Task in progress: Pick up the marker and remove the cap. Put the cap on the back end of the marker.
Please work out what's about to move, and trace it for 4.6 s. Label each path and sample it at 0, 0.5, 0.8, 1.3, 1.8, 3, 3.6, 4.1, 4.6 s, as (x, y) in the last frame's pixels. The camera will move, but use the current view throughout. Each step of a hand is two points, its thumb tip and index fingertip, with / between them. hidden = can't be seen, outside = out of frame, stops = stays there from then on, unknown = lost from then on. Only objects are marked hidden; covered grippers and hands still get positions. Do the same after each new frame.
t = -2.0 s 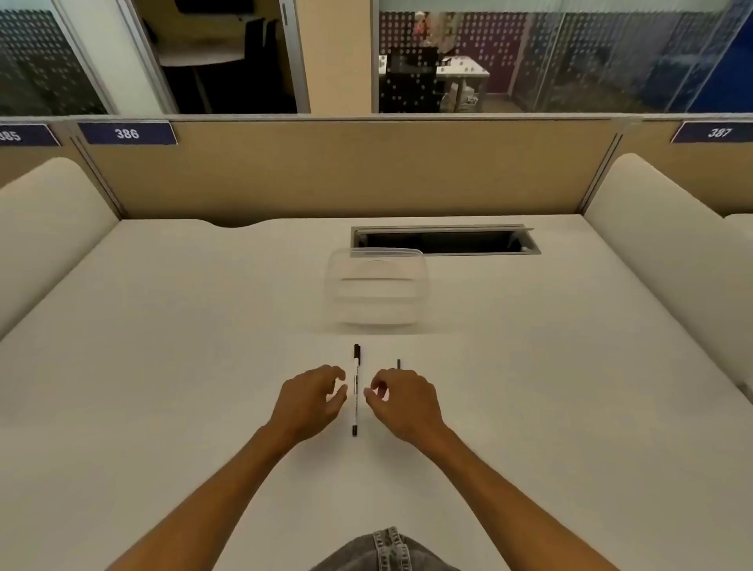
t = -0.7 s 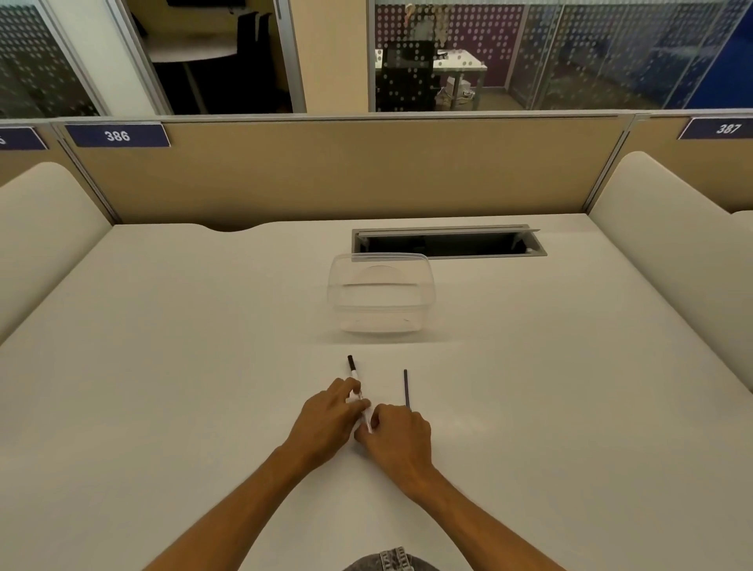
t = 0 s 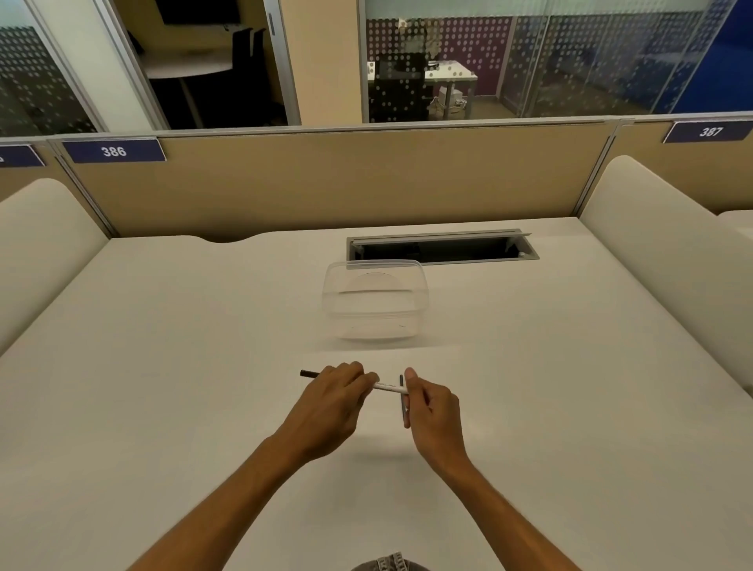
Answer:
white marker with black cap: (374, 385) (376, 383) (389, 385) (376, 365) (391, 362) (387, 354) (378, 339) (383, 349) (372, 334)
left hand: (369, 388)/(376, 381) (383, 389)/(374, 390) (385, 384)/(373, 408) (378, 381)/(373, 367) (384, 355)/(382, 379) (376, 351)/(382, 371) (379, 351)/(373, 343) (380, 349)/(374, 373) (368, 351)/(360, 338)
right hand: (410, 370)/(400, 409) (408, 353)/(416, 401) (409, 344)/(415, 400) (408, 329)/(408, 376) (415, 314)/(417, 371) (417, 307)/(420, 353) (414, 299)/(420, 350) (410, 303)/(417, 355) (405, 301)/(409, 348)

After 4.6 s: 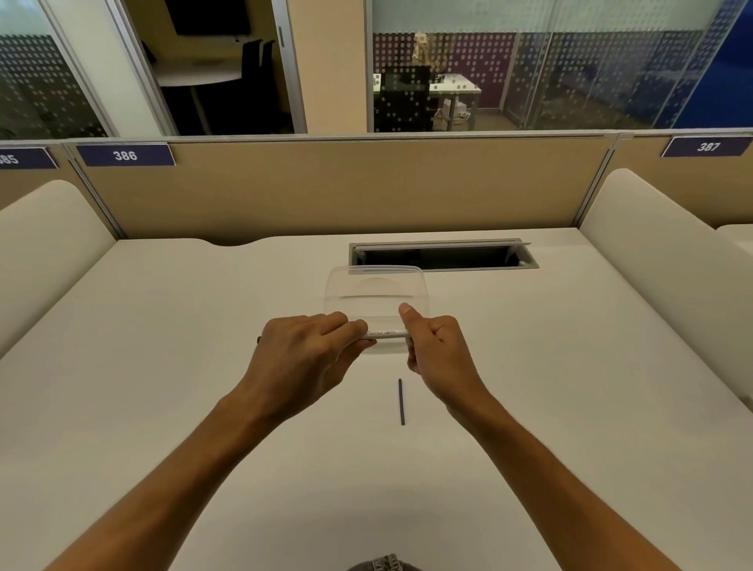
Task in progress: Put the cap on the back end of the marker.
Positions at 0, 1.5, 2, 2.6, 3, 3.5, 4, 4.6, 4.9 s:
white marker with black cap: (372, 336) (376, 351) (373, 321) (384, 342) (370, 315) (379, 320) (370, 320) (386, 328) (387, 339)
left hand: (368, 352)/(360, 339) (374, 352)/(366, 373) (363, 334)/(355, 323) (375, 341)/(376, 365) (368, 328)/(355, 322) (380, 328)/(372, 342) (374, 329)/(365, 331) (375, 321)/(371, 352) (379, 331)/(382, 357)
right hand: (405, 305)/(407, 350) (402, 306)/(416, 349) (403, 289)/(413, 337) (413, 296)/(424, 342) (412, 278)/(419, 333) (416, 277)/(426, 338) (414, 279)/(426, 335) (414, 280)/(422, 340) (420, 289)/(422, 343)

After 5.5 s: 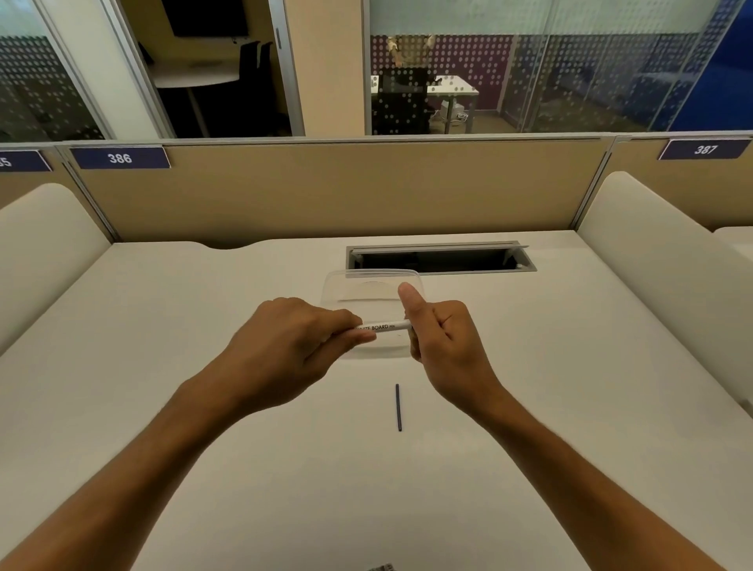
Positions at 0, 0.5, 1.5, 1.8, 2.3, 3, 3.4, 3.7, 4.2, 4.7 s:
white marker with black cap: (369, 327) (375, 352) (382, 355) (361, 332) (380, 325) (373, 315) (373, 318) (383, 335) (360, 332) (386, 326)
left hand: (371, 336)/(360, 341) (368, 355)/(354, 384) (373, 357)/(356, 387) (372, 339)/(360, 344) (378, 328)/(367, 347) (378, 325)/(353, 327) (378, 326)/(353, 335) (375, 334)/(352, 359) (376, 332)/(357, 343) (392, 335)/(389, 326)
right hand: (405, 287)/(416, 343) (402, 310)/(412, 358) (412, 313)/(418, 359) (410, 307)/(410, 350) (422, 301)/(417, 334) (421, 293)/(425, 346) (417, 300)/(418, 338) (419, 314)/(419, 337) (417, 314)/(418, 356) (420, 303)/(421, 348)

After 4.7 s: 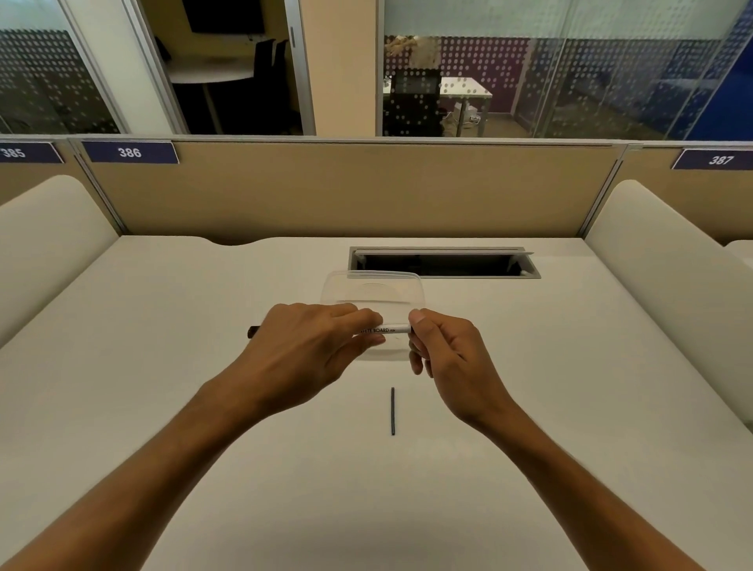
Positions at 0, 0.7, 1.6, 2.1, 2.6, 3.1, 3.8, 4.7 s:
white marker with black cap: (376, 330) (360, 336) (310, 336) (353, 335) (329, 321) (325, 320) (320, 317) (316, 325)
short black end plug: hidden hidden hidden (391, 339) (396, 325) (391, 324) (391, 320) (388, 330)
left hand: (381, 340)/(380, 330) (381, 336)/(407, 319) (400, 342)/(406, 347) (389, 340)/(381, 358) (369, 325)/(380, 328) (362, 328)/(366, 329) (356, 326)/(354, 330) (353, 333)/(352, 334)
right hand: (412, 308)/(411, 353) (410, 318)/(411, 343) (404, 312)/(398, 362) (397, 311)/(398, 348) (406, 312)/(397, 325) (405, 316)/(401, 313) (392, 322)/(385, 313) (400, 308)/(381, 339)

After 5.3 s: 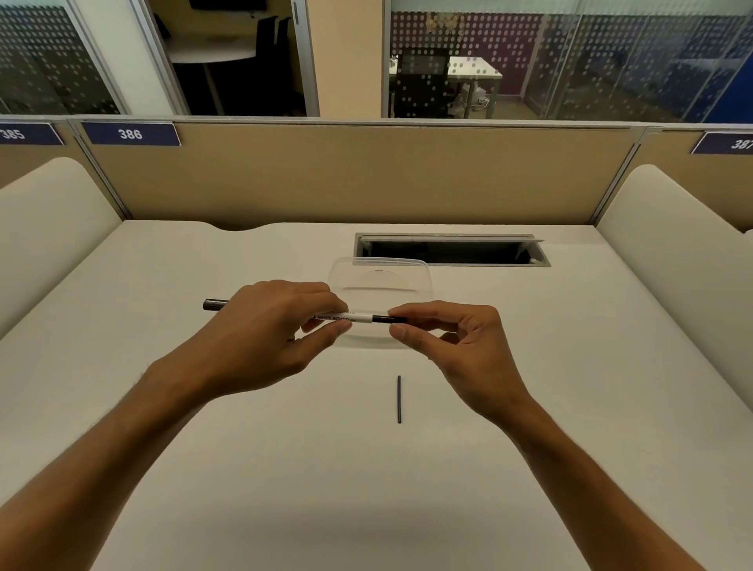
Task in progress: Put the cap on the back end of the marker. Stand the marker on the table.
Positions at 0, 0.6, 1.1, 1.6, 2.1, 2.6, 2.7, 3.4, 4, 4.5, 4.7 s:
white marker with black cap: (313, 314) (303, 321) (295, 329) (296, 345) (298, 348) (307, 357) (312, 360) (327, 364) stops
short black end plug: (389, 319) (378, 328) (387, 343) (363, 386) (361, 388) stops
left hand: (348, 323)/(349, 324) (338, 330)/(341, 330) (326, 335)/(328, 335) (327, 347)/(330, 348) (328, 349)/(330, 352) (325, 351)/(323, 369) (331, 355)/(329, 373) (324, 360)/(326, 366) (268, 341)/(276, 333) (275, 418)/(266, 383) (276, 418)/(266, 383)
right hand: (397, 326)/(393, 309) (397, 332)/(389, 318) (397, 353)/(399, 352) (361, 389)/(367, 390) (356, 395)/(366, 398) (359, 354)/(357, 344) (352, 355)/(348, 348) (340, 373)/(340, 363) (329, 373)/(331, 369) (325, 375)/(328, 372) (322, 378)/(323, 373)

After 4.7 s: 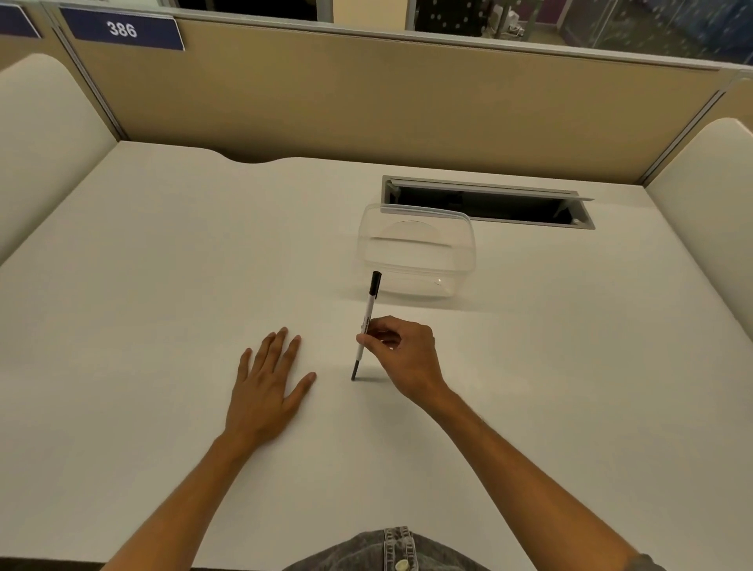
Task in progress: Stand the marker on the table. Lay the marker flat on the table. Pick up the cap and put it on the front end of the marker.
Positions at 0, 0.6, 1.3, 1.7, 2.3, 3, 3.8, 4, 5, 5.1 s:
white marker with black cap: (366, 320) (365, 284) (372, 315) (364, 358) (331, 355) (318, 341) (332, 331) (332, 332) (342, 331) (342, 332)
thin blue ink refill: (355, 371) (357, 356) (358, 350) (358, 350) (358, 350) (359, 333) (420, 246) (432, 277) stops
left hand: (307, 374)/(294, 336) (307, 375)/(294, 335) (311, 370)/(298, 340) (347, 370)/(345, 343) (313, 360)/(317, 355) (303, 348)/(307, 338) (315, 338)/(320, 331) (316, 338)/(320, 332) (325, 338)/(329, 329) (324, 339)/(329, 330)
right hand: (361, 337)/(361, 333) (358, 306)/(360, 300) (378, 334)/(381, 328) (374, 361)/(372, 355) (375, 338)/(370, 336) (361, 336)/(365, 345) (417, 236)/(422, 232) (424, 237)/(428, 237) (430, 354)/(437, 359) (432, 353)/(436, 360)

